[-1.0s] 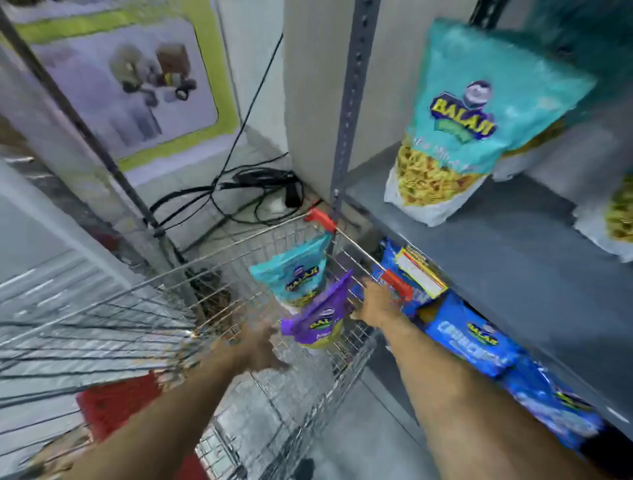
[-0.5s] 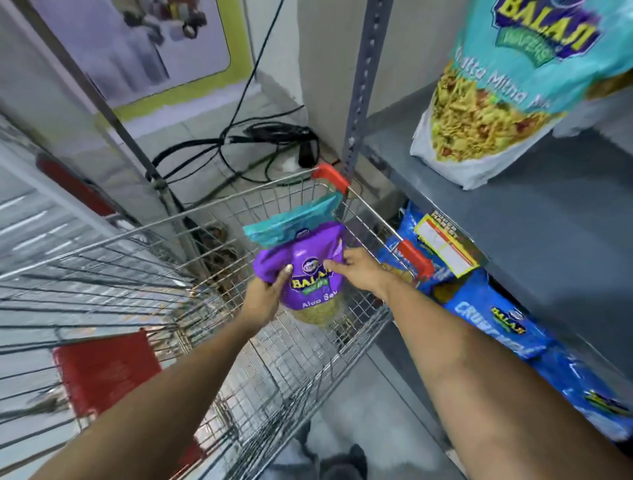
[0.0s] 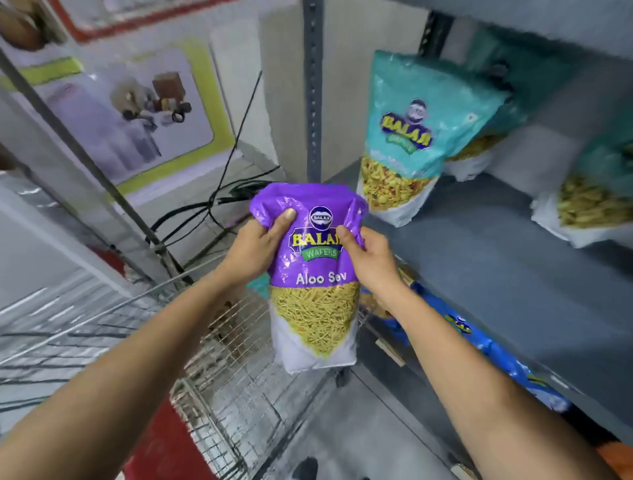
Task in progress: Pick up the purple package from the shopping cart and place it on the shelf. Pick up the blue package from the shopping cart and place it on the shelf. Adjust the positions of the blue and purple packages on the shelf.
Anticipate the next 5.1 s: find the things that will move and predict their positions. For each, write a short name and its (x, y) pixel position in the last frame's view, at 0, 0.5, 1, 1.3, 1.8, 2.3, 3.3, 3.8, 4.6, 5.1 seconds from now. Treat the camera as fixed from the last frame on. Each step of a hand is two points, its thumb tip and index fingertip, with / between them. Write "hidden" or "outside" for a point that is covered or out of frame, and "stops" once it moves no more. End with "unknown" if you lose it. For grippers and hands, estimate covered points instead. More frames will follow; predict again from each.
purple Balaji Aloo Sev packet: (314, 274) outside outside outside outside stops
teal Balaji Khatta Mitha packet: (260, 286) (260, 286) (260, 286) (260, 286) (260, 286) (288, 277) (399, 224) (596, 216) (571, 222) (589, 231)
left hand: (293, 209)/(302, 218) outside outside outside (344, 304)/(337, 314) (274, 289)/(265, 279) (375, 148)/(361, 189) (573, 131)/(553, 167) (423, 225)/(363, 182) (418, 219)/(372, 187)
right hand: (338, 228)/(337, 248) outside outside outside (411, 281)/(411, 267) (301, 266)/(303, 261) (454, 194)/(459, 234) outside (501, 282)/(551, 256) (507, 289)/(561, 266)

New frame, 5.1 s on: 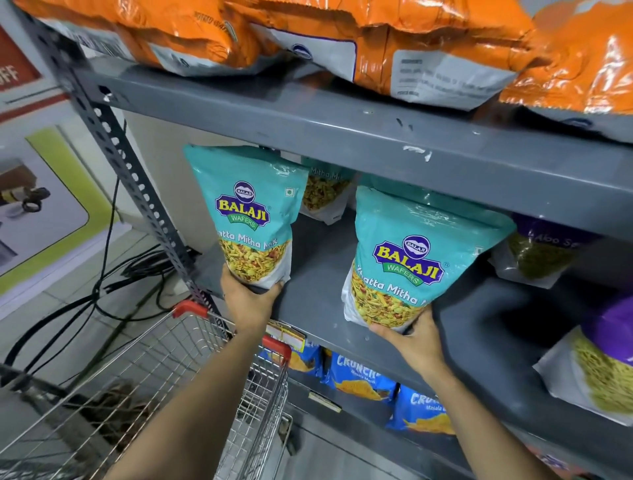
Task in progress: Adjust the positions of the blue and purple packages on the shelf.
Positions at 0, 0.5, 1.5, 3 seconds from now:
purple Balaji Aloo Sev packet: (597, 361) (597, 361) (597, 361) (553, 319)
teal Balaji Khatta Mitha packet: (405, 262) (408, 262) (386, 261) (386, 261)
teal Balaji Khatta Mitha packet: (248, 217) (245, 215) (268, 231) (268, 231)
left hand: (285, 280)/(234, 260) (284, 280)/(235, 260) (554, 407)/(513, 346) (577, 406)/(532, 348)
right hand: (369, 328)/(404, 291) (370, 329)/(403, 291) outside outside

